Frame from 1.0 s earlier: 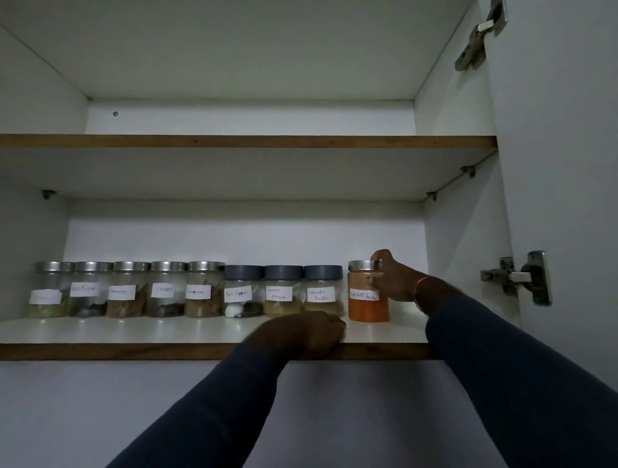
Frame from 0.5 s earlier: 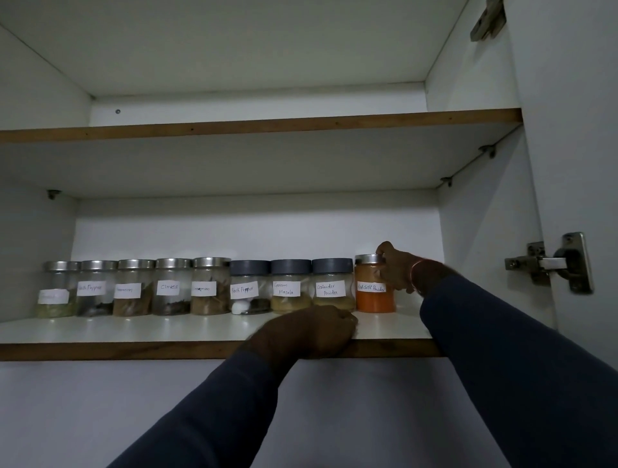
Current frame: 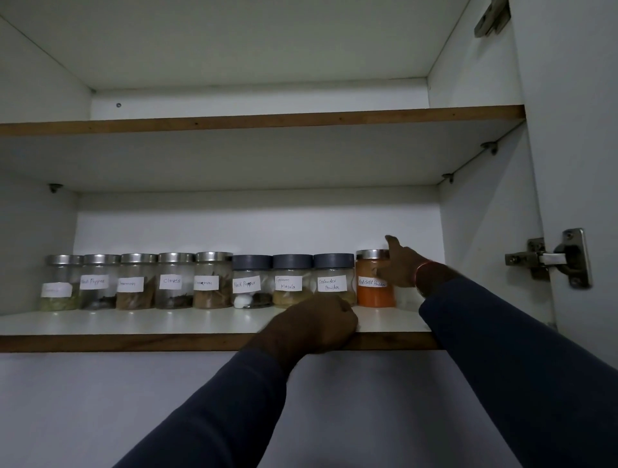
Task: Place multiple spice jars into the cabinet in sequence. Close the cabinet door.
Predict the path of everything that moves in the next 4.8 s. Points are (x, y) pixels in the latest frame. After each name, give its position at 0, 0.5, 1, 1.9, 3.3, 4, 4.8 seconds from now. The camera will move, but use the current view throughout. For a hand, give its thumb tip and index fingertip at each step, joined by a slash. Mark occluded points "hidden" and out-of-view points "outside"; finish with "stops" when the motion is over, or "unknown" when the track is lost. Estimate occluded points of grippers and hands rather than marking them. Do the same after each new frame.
left hand: (350, 312)/(346, 322) (342, 315)/(335, 332) outside/(249, 451) unknown
right hand: (375, 273)/(387, 239) (363, 294)/(367, 294) outside/(237, 438) unknown

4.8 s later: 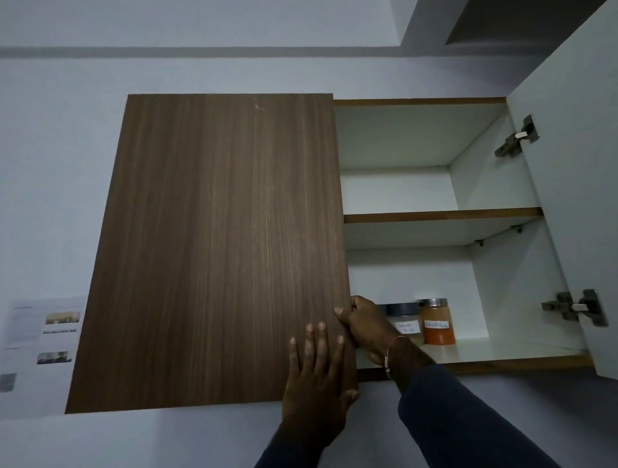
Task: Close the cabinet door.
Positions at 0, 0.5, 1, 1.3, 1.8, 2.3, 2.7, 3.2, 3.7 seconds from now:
wood-grain cabinet door: (217, 246) (231, 231) stops
wood-grain cabinet door: (579, 193) (579, 193) (579, 193) outside outside (613, 152) (502, 206) (466, 228) (470, 222)
left hand: (359, 397)/(333, 338) (376, 383)/(344, 330) outside outside unknown
right hand: (336, 303)/(331, 306) (345, 348)/(350, 344) outside outside outside outside (424, 263)/(425, 217) (367, 377)/(371, 312) (371, 380)/(366, 323)

